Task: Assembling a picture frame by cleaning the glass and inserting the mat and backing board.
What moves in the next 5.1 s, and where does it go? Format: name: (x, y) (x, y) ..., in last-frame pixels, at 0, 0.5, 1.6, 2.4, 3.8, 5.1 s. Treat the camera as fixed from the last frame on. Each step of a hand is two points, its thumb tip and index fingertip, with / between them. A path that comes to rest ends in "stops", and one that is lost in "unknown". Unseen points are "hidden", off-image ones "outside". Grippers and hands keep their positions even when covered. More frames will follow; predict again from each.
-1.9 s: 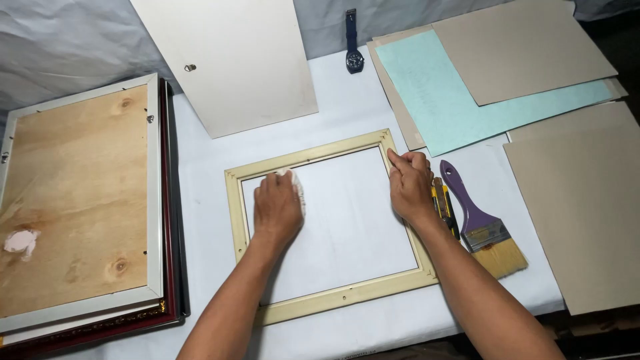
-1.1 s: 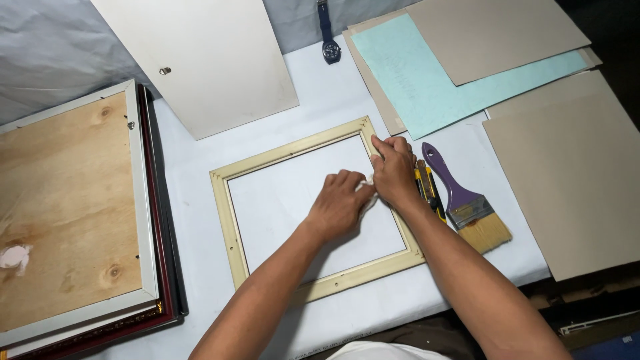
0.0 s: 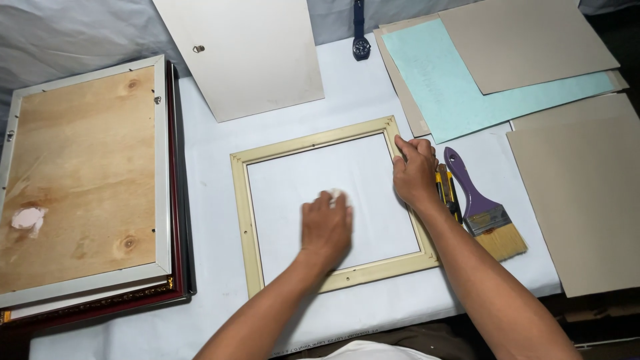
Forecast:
white cleaning cloth: (336, 198) (282, 203) (263, 177) (382, 155) (354, 191) (327, 222)
left hand: (351, 209)/(344, 197) (278, 201)/(279, 192) (254, 180)/(256, 175) (386, 155)/(384, 148) (244, 229)/(233, 210) (323, 244)/(311, 214)
right hand: (399, 157)/(396, 138) (400, 157)/(397, 138) (399, 159)/(396, 138) (397, 160)/(394, 139) (365, 219)/(357, 196) (325, 235)/(330, 218)

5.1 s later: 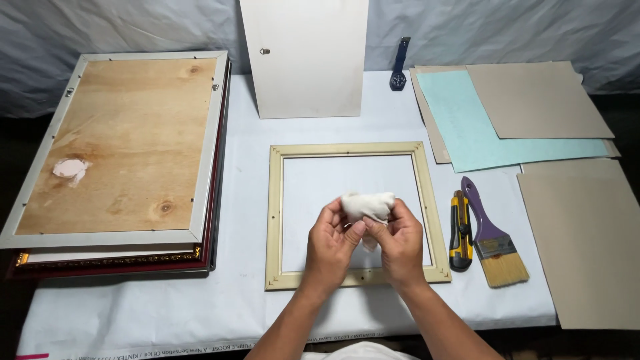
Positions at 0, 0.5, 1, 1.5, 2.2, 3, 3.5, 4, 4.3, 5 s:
white cleaning cloth: (367, 207) (356, 205) (349, 211) (361, 220) (352, 160) (294, 250) (366, 160) (289, 196) (408, 181) (394, 163)
left hand: (364, 224)/(352, 198) (359, 218)/(346, 206) (342, 220)/(356, 216) (349, 219)/(359, 200) (270, 192)/(268, 172) (280, 197)/(269, 175) stops
right hand: (363, 219)/(369, 205) (365, 225)/(365, 219) (358, 223)/(360, 203) (370, 221)/(372, 220) (348, 168)/(357, 160) (304, 257)/(296, 240) (364, 171)/(373, 159) (285, 211)/(293, 195) (410, 192)/(418, 176) (404, 171)/(394, 157)

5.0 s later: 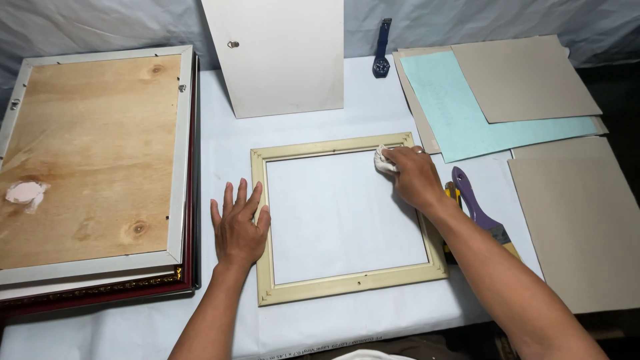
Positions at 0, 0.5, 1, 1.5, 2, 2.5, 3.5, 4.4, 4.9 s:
white cleaning cloth: (384, 161) (385, 256) (361, 220) (332, 163) (316, 198) (295, 262) (309, 165) (362, 176) (273, 201)
right hand: (395, 169)/(384, 155) (398, 262)/(382, 249) (378, 226)/(358, 216) (346, 173)/(330, 158) (331, 203)/(315, 195) (306, 268)/(294, 256) (315, 178)/(317, 164) (364, 190)/(367, 176) (277, 215)/(278, 199)

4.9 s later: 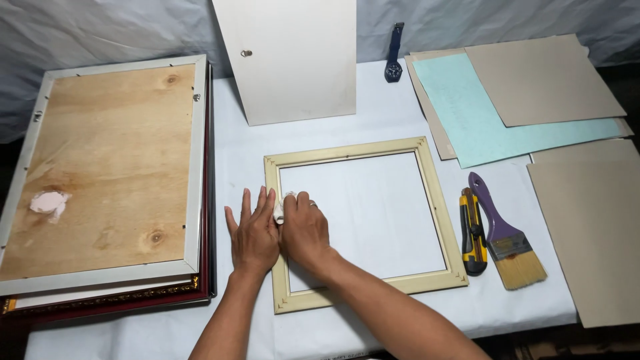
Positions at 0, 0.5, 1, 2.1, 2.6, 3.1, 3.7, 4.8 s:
white cleaning cloth: (283, 208) (404, 193) (380, 218) (306, 273) (403, 261) (406, 190) (404, 161) (300, 200)
right hand: (287, 222)/(288, 206) (407, 203)/(413, 193) (388, 233)/(387, 214) (307, 280)/(302, 264) (416, 270)/(395, 250) (414, 204)/(411, 185) (408, 174)/(411, 159) (311, 214)/(306, 194)

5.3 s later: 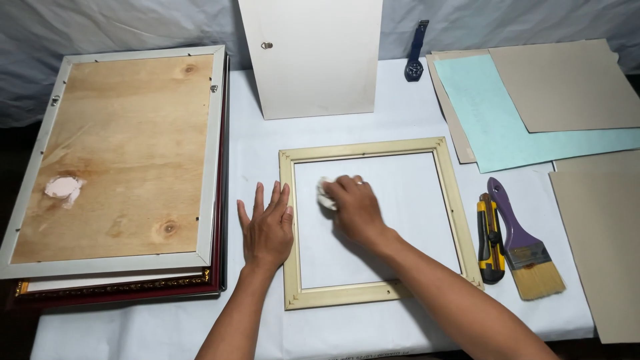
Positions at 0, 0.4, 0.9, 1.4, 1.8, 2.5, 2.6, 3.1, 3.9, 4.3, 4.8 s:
white cleaning cloth: (326, 194) (306, 236) (323, 180) (350, 168) (359, 273) (387, 203) (399, 162) (412, 216) (319, 278) (433, 242) (423, 205)
right hand: (341, 204)/(327, 193) (316, 235)/(301, 233) (336, 188)/(325, 182) (366, 177)/(353, 164) (368, 276)/(353, 261) (408, 217)/(387, 202) (422, 178)/(401, 157) (436, 225)/(417, 215) (333, 274)/(315, 274) (447, 243)/(428, 240) (442, 222)/(427, 200)

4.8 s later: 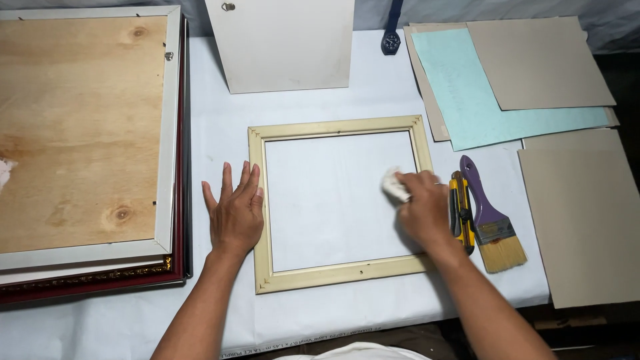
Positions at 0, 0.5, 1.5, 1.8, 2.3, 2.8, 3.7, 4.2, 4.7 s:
white cleaning cloth: (394, 185) (267, 193) (365, 151) (323, 155) (284, 271) (279, 171) (335, 261) (354, 191) (384, 144)
right hand: (412, 201)/(398, 179) (275, 205)/(277, 189) (370, 162)/(373, 145) (330, 171)/(328, 150) (295, 270)/(278, 263) (291, 172)/(277, 171) (347, 259)/(330, 253) (374, 198)/(350, 188) (405, 152)/(385, 137)

